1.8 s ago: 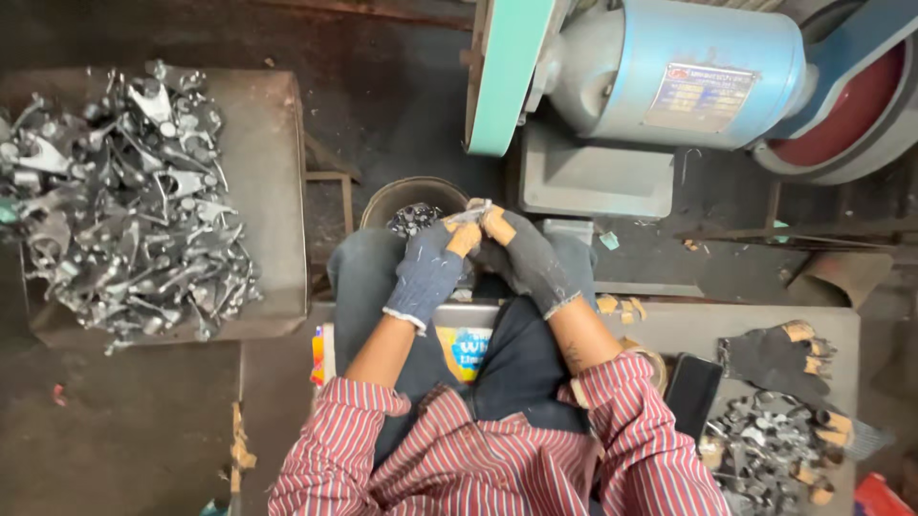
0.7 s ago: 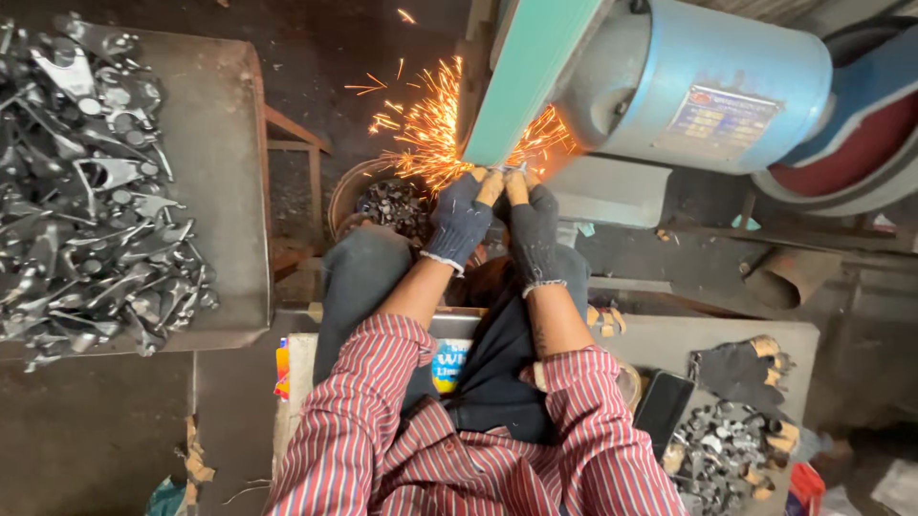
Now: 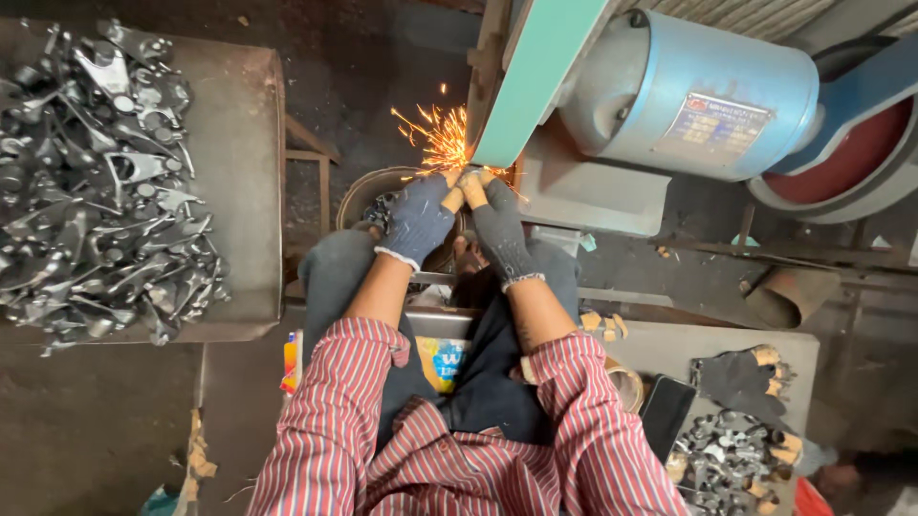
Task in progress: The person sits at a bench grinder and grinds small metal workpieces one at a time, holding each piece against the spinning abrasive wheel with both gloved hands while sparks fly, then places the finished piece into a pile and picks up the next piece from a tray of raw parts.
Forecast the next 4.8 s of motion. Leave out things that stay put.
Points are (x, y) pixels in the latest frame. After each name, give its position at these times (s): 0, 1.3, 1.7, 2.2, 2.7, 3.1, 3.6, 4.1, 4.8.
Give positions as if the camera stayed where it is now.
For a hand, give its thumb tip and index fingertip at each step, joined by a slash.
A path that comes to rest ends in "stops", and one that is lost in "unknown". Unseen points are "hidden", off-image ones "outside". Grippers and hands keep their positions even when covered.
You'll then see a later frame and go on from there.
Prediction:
small forked metal workpiece: (466, 172) (485, 176) (510, 183) (496, 215) (481, 203) (484, 198) (477, 257) (486, 234) (482, 194)
left hand: (459, 190)/(460, 177) (475, 183)/(476, 178) (505, 190)/(501, 194) (489, 252)/(483, 220) (490, 227)/(501, 202) (484, 219)/(494, 206) (499, 295)/(486, 229) (500, 263)/(492, 201) (483, 211)/(492, 200)
right hand: (469, 179)/(461, 177) (495, 183)/(487, 187) (520, 191)/(510, 195) (502, 241)/(511, 237) (470, 225)/(466, 193) (472, 211)/(468, 198) (489, 256)/(460, 248) (503, 216)/(476, 215) (475, 207)/(476, 184)

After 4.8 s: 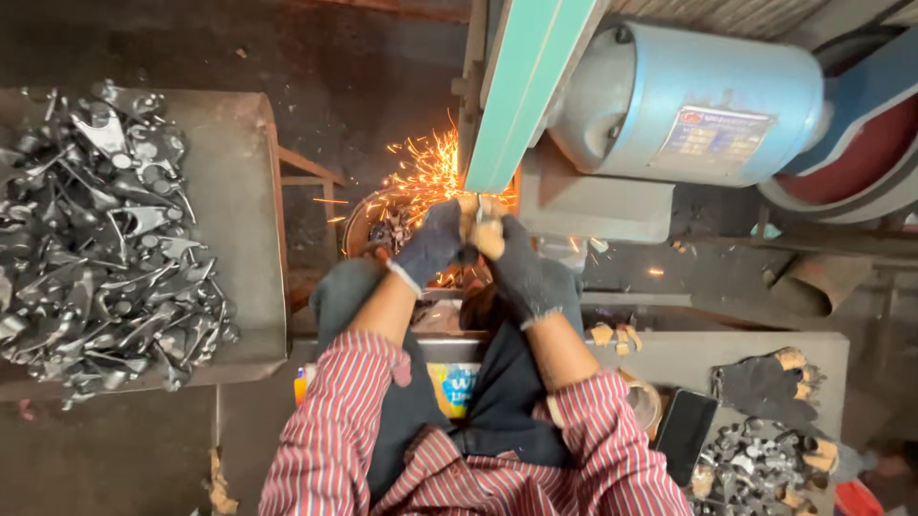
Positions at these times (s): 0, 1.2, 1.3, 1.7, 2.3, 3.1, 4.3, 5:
small forked metal workpiece: (482, 209) (487, 204) (503, 205) (521, 190) (318, 240) hidden hidden hidden
small forked metal workpiece: hidden hidden hidden hidden hidden (475, 183) (503, 225) (489, 189)
left hand: (484, 226)/(493, 214) (489, 204)/(485, 204) (504, 212)/(497, 216) (537, 207)/(537, 212) (305, 259)/(278, 238) (470, 203)/(464, 195) (491, 244)/(491, 220) (489, 208)/(478, 205)
right hand: (475, 225)/(475, 200) (493, 197)/(482, 207) (515, 205)/(505, 208) (546, 171)/(513, 178) (418, 282)/(421, 246) (487, 175)/(466, 183) (503, 229)/(519, 203) (494, 181)/(478, 199)

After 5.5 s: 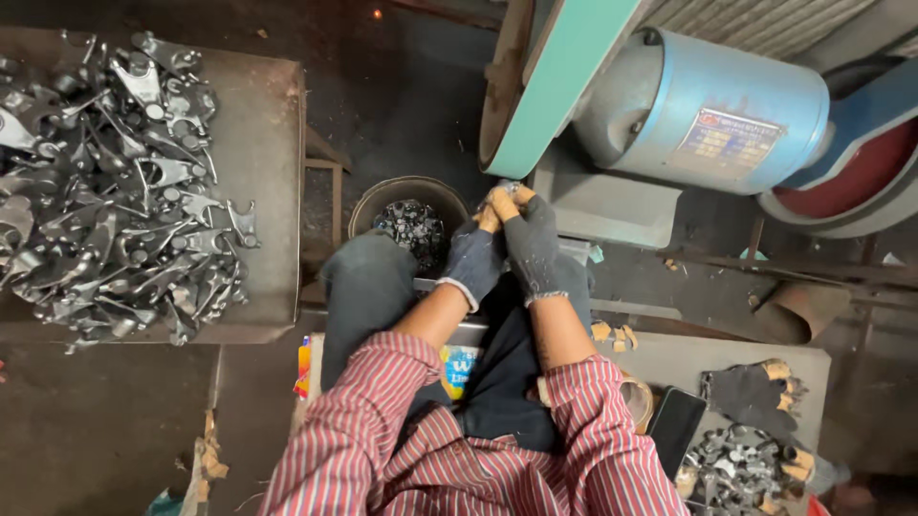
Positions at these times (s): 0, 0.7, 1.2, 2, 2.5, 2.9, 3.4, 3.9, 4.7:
small forked metal workpiece: (506, 189) (516, 187) (495, 233) (501, 239) (509, 234) (493, 194) (490, 199) (525, 199) (327, 190)
left hand: (492, 203)/(512, 200) (509, 189)/(512, 188) (492, 262)/(489, 208) (489, 278)/(497, 220) (505, 275)/(517, 240) (496, 210)/(505, 195) (478, 203)/(476, 200) (533, 223)/(521, 209) (326, 202)/(301, 172)
right hand: (497, 194)/(490, 202) (523, 194)/(512, 194) (499, 250)/(502, 240) (481, 267)/(501, 209) (509, 277)/(509, 215) (490, 205)/(485, 197) (497, 201)/(484, 211) (546, 198)/(530, 192) (434, 273)/(433, 248)

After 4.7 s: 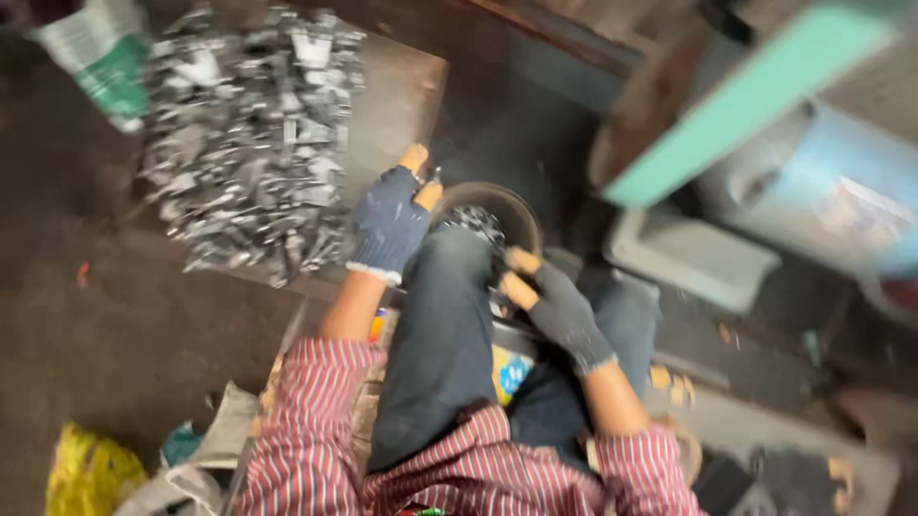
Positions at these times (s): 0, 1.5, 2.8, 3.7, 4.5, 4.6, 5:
small forked metal workpiece: hidden (619, 223) (583, 224) (600, 214) (585, 253) (598, 254) (587, 218)
left hand: (431, 193)/(416, 161) (611, 230)/(614, 224) (590, 229)/(584, 217) (597, 217)/(591, 218) (575, 285)/(579, 244) (588, 293)/(599, 245) (587, 248)/(600, 234)
right hand: (511, 280)/(512, 258) (630, 231)/(620, 224) (606, 218)/(584, 211) (611, 224)/(598, 221) (588, 270)/(589, 254) (600, 280)/(603, 244) (574, 234)/(572, 225)

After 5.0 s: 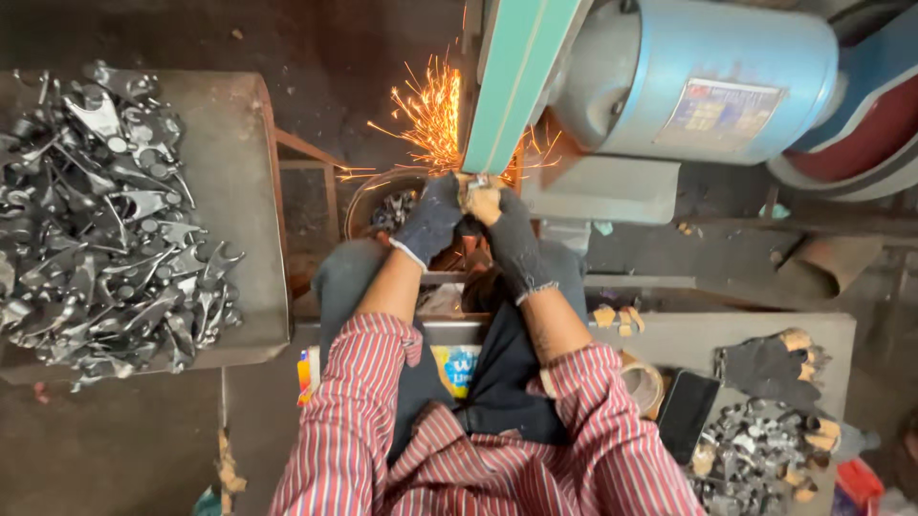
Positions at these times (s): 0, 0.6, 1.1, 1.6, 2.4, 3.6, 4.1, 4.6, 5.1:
small forked metal workpiece: (479, 182) (485, 226) (496, 238) (477, 186) (474, 190) hidden hidden hidden hidden
small forked metal workpiece: (218, 265) (218, 265) (218, 265) (218, 265) (218, 265) (223, 241) (470, 213) (484, 177) (503, 176)
left hand: (490, 213)/(498, 195) (483, 259)/(472, 199) (504, 278)/(501, 222) (480, 197)/(492, 195) (468, 203)/(464, 187) (246, 241)/(219, 211) (461, 232)/(464, 223) (472, 185)/(479, 180) (494, 180)/(495, 176)
right hand: (471, 204)/(470, 193) (471, 252)/(482, 215) (503, 269)/(490, 225) (472, 204)/(464, 192) (480, 196)/(470, 203) (416, 283)/(416, 254) (480, 210)/(453, 220) (493, 191)/(490, 189) (507, 177)/(494, 179)

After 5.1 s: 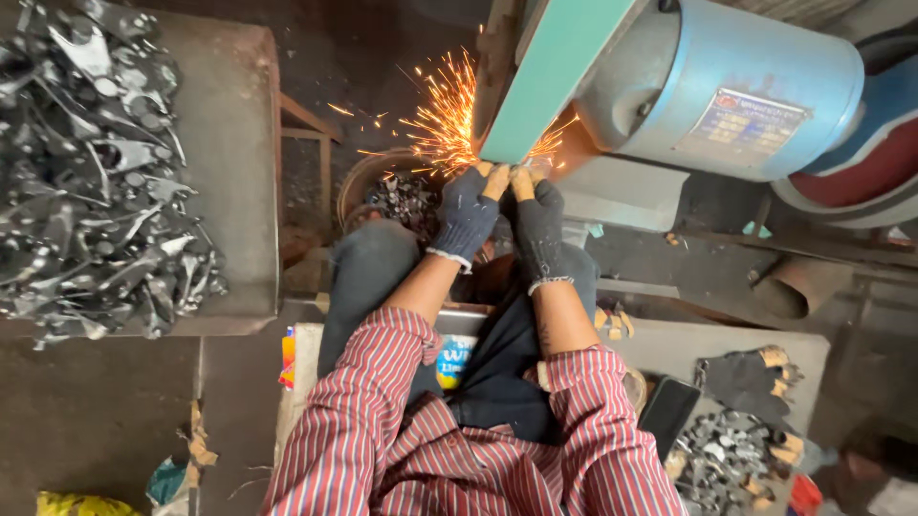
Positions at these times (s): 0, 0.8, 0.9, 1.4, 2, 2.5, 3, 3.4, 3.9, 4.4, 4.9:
small forked metal workpiece: (514, 168) (481, 165) (488, 167) (484, 182) (486, 162) (519, 166) (490, 218) (494, 185) (489, 192) (490, 254) (484, 173)
left hand: (503, 171)/(504, 166) (475, 185)/(476, 169) (481, 186)/(476, 166) (492, 190)/(483, 170) (477, 167)/(479, 165) (518, 175)/(509, 174) (492, 255)/(490, 210) (503, 209)/(512, 188) (488, 223)/(501, 184) (504, 289)/(504, 223) (477, 189)/(485, 186)
right hand: (517, 170)/(503, 170) (481, 165)/(469, 169) (490, 167)/(481, 176) (505, 178)/(483, 175) (494, 168)/(485, 169) (531, 174)/(518, 172) (493, 233)/(501, 226) (480, 208)/(477, 185) (473, 213)/(476, 178) (502, 255)/(486, 253) (476, 181)/(477, 199)

